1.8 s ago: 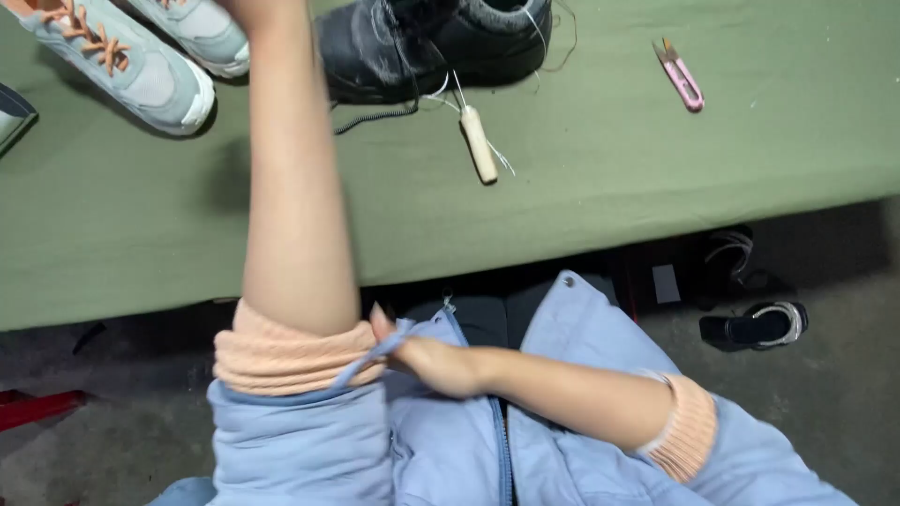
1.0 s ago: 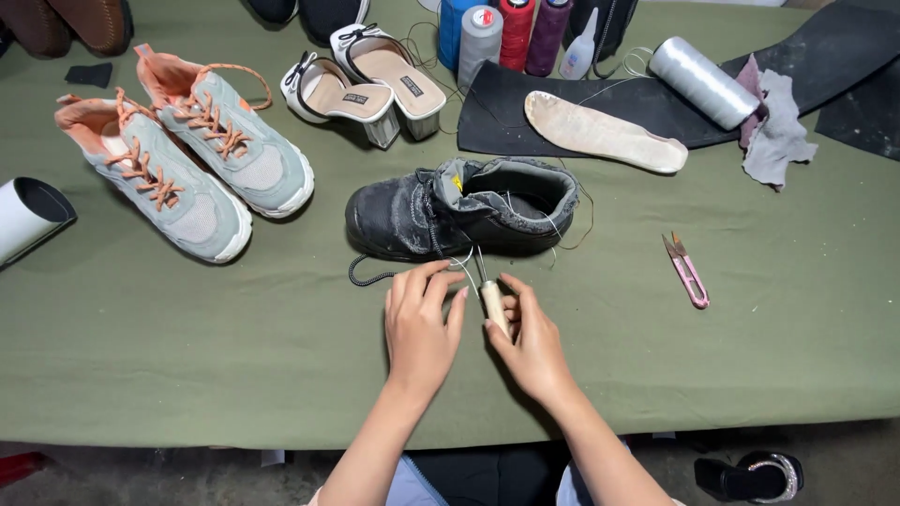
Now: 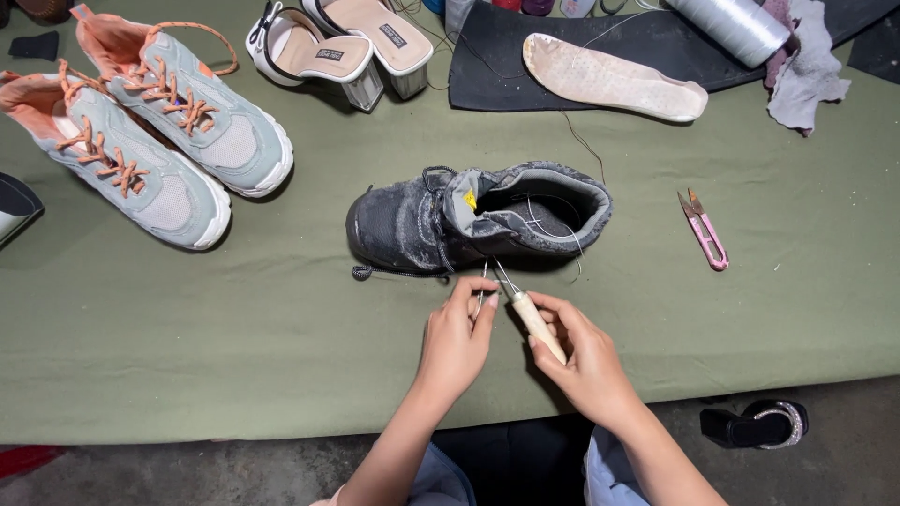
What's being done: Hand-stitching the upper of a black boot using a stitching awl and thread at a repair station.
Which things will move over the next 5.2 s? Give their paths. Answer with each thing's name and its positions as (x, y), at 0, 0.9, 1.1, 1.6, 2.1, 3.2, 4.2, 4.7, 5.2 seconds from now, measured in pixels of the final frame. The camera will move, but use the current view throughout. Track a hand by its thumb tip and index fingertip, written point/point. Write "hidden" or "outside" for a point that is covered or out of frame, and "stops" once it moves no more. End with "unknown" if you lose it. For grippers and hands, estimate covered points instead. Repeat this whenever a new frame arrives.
black work boot: (478, 218) (494, 232) (496, 241) (496, 283) (493, 286) (494, 196) (491, 245) (491, 250) (497, 249)
wooden-handled stitching awl: (530, 316) (530, 327) (533, 330) (538, 370) (537, 376) (554, 287) (525, 349) (523, 339) (524, 326)
white stitching thread: (482, 288) (503, 348) stops
left hand: (491, 301)/(495, 292) (477, 282)/(463, 200) (470, 291)/(463, 215) (439, 286)/(451, 283) (436, 285)/(447, 287) (473, 198)/(442, 173) (485, 295)/(463, 207) (462, 299)/(466, 215) (416, 263)/(427, 234)
right hand: (536, 345)/(527, 299) (527, 344)/(523, 311) (527, 349)/(524, 316) (529, 377)/(531, 370) (526, 385)/(539, 395) (606, 288)/(559, 260) (543, 363)/(540, 333) (510, 341)/(504, 335) (512, 388)/(530, 399)

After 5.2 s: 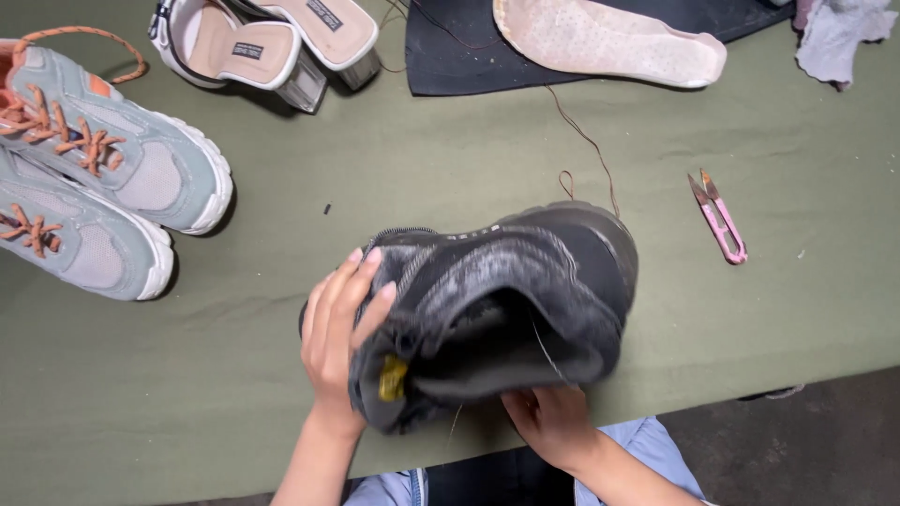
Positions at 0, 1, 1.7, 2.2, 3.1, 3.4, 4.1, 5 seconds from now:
black work boot: (475, 309) (453, 240) (459, 211) (459, 217) (466, 236) (469, 249) (497, 308) (502, 318)
wooden-handled stitching awl: (518, 356) (522, 334) (518, 299) (523, 283) (511, 294) (508, 321) hidden hidden
left hand: (381, 329)/(391, 291) (456, 296)/(410, 214) (451, 272)/(406, 169) (451, 272)/(411, 169) (460, 272)/(429, 196) (448, 307)/(422, 238) (408, 306)/(417, 310) (424, 319)/(444, 314)
right hand: (512, 392)/(532, 402) (512, 341)/(508, 297) (509, 300)/(494, 273) (515, 278)/(496, 273) (514, 310)/(499, 266) (503, 321)/(496, 287) (529, 372)/(546, 393) (539, 381)/(566, 409)

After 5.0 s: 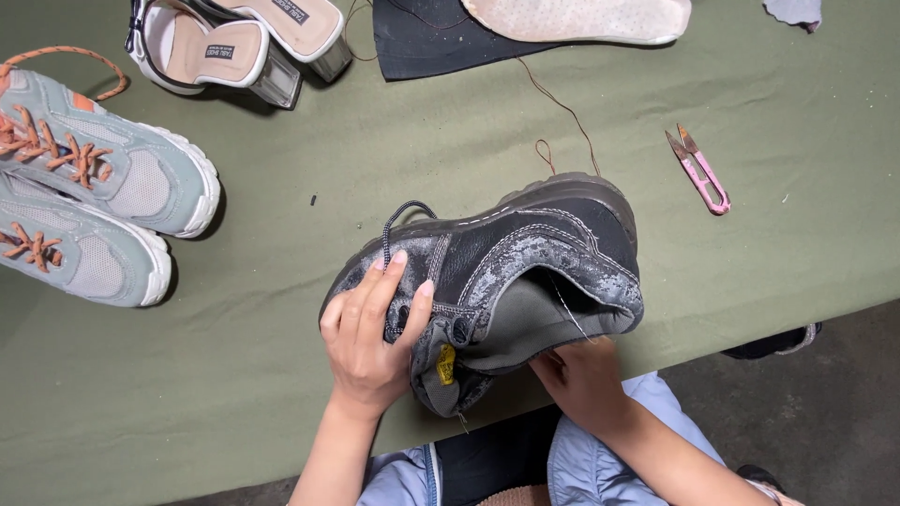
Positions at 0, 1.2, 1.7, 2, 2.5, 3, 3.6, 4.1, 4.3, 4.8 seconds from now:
black work boot: (485, 288) (488, 275) (493, 278) (488, 266) (479, 251) (494, 303) (493, 310) (503, 276) (547, 285) (467, 266)
wooden-handled stitching awl: hidden hidden hidden hidden (553, 335) hidden hidden (531, 335) (537, 342) (545, 331)
left hand: (410, 296)/(428, 290) (447, 294)/(423, 279) (455, 313)/(450, 294) (449, 286)/(421, 267) (439, 302)/(442, 241) (423, 317)/(444, 302) (409, 323)/(432, 304) (496, 347)/(449, 237) (610, 351)/(534, 299) (537, 273)/(532, 282)

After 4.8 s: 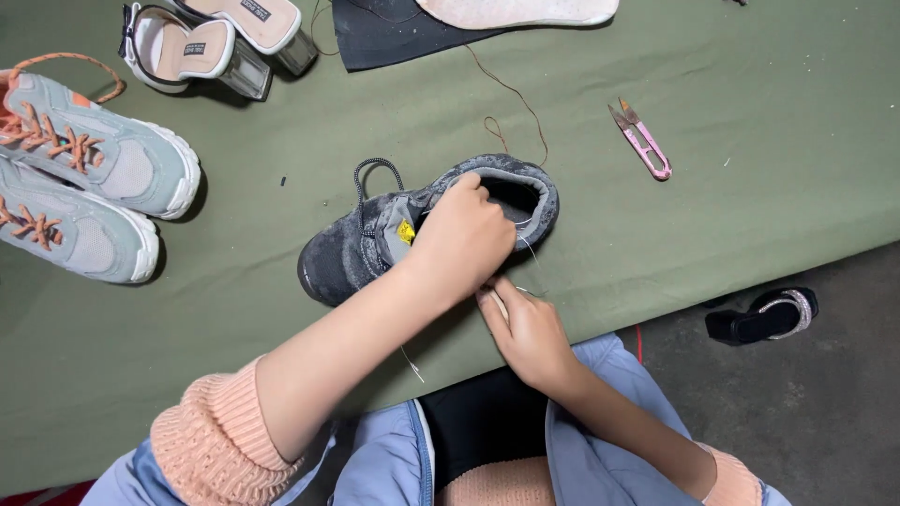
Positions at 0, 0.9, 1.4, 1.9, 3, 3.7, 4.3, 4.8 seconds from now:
black work boot: (422, 232) (422, 221) (425, 223) (449, 274) (453, 257) (367, 219) (385, 241) (420, 236)
wooden-handled stitching awl: (501, 294) (497, 306) (495, 306) hidden (474, 322) hidden hidden hidden
left hand: (486, 236)/(484, 246) (476, 239)/(478, 238) (485, 237)/(486, 247) (524, 312)/(514, 289) (468, 204)/(492, 193) (298, 248)/(367, 136) (355, 252)/(397, 123) (398, 217)/(442, 142)
right hand: (487, 296)/(484, 295) (479, 297)/(471, 289) (480, 301)/(478, 290) (489, 342)/(497, 308) (475, 334)/(476, 313) (501, 348)/(514, 336) (537, 318)/(554, 323) (505, 298)/(521, 312)

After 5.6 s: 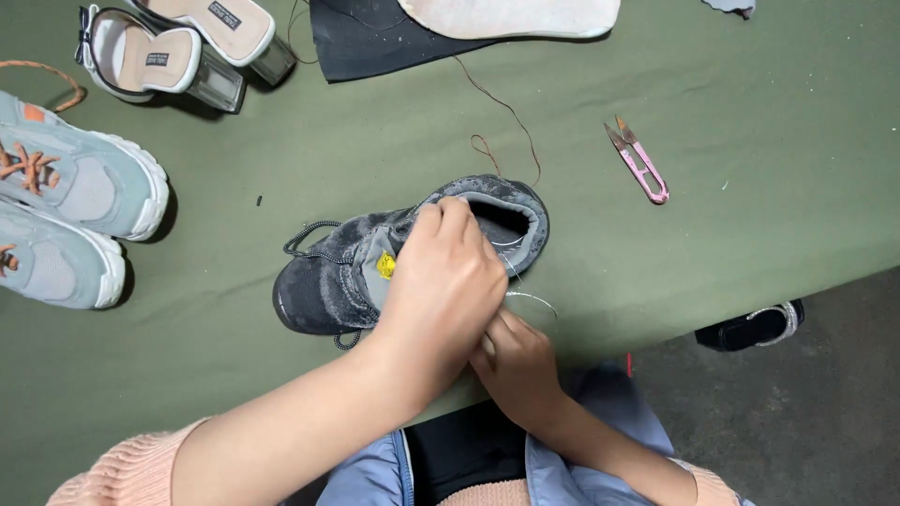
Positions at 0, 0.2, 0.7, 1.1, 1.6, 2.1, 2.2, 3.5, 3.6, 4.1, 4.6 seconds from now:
black work boot: (405, 256) (404, 254) (402, 233) (401, 222) (399, 222) (401, 226) (403, 226) (411, 211) (408, 209) (415, 216) (417, 247)
wooden-handled stitching awl: (487, 342) (487, 345) (486, 345) (477, 360) (475, 363) (472, 362) (473, 363) (490, 380) (496, 373) (533, 376) (533, 365)
white stitching thread: (532, 298) (532, 298) (513, 256) (515, 251) (515, 249) (518, 256) (517, 255) (441, 316) (444, 314) (422, 319) (422, 319)
left hand: (474, 262)/(459, 268) (476, 264)/(469, 262) (466, 252)/(470, 261) (472, 238)/(468, 254) (468, 235)/(463, 246) (474, 255)/(476, 256) (472, 256)/(474, 257) (464, 235)/(470, 233) (471, 239)/(477, 229) (466, 250)/(474, 249) (455, 321)/(425, 262)
right hand: (476, 333)/(488, 344) (477, 338)/(485, 336) (457, 332)/(460, 326) (456, 319)/(450, 309) (455, 321)/(450, 316) (454, 320)/(451, 311) (455, 320)/(452, 309) (478, 379)/(483, 375) (484, 377)/(488, 365) (518, 373)/(515, 359) (518, 364)/(519, 345)

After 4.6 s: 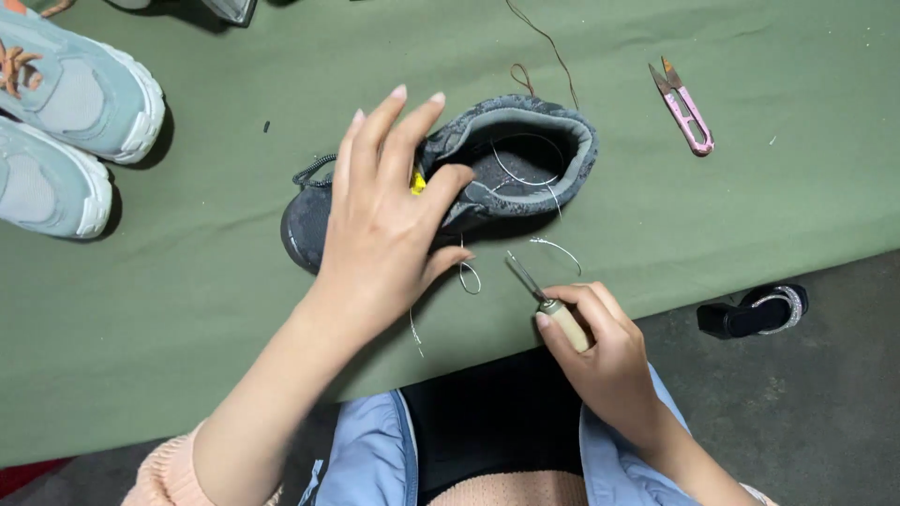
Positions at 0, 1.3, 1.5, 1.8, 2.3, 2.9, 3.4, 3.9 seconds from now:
black work boot: (443, 183) (428, 124) (403, 86) (393, 84) (390, 86) (440, 167) stops
wooden-handled stitching awl: (560, 318) (503, 257) (493, 251) (478, 245) (472, 241) (556, 288) (542, 347) (527, 367)
white stitching thread: (467, 277) (467, 277) (467, 277) (467, 277) (467, 277) (467, 277) (433, 268) (486, 317)
left hand: (485, 258)/(462, 183) (409, 159)/(356, 170) (369, 129)/(304, 115) (356, 116)/(289, 104) (361, 116)/(292, 105) (459, 222)/(429, 184) (429, 318)/(414, 328) (491, 417)/(491, 418)
right hand: (544, 317)/(545, 298) (498, 267)/(493, 239) (482, 258)/(474, 228) (467, 237)/(454, 208) (461, 236)/(448, 208) (545, 289)/(542, 263) (529, 342)/(528, 316) (500, 375)/(506, 350)

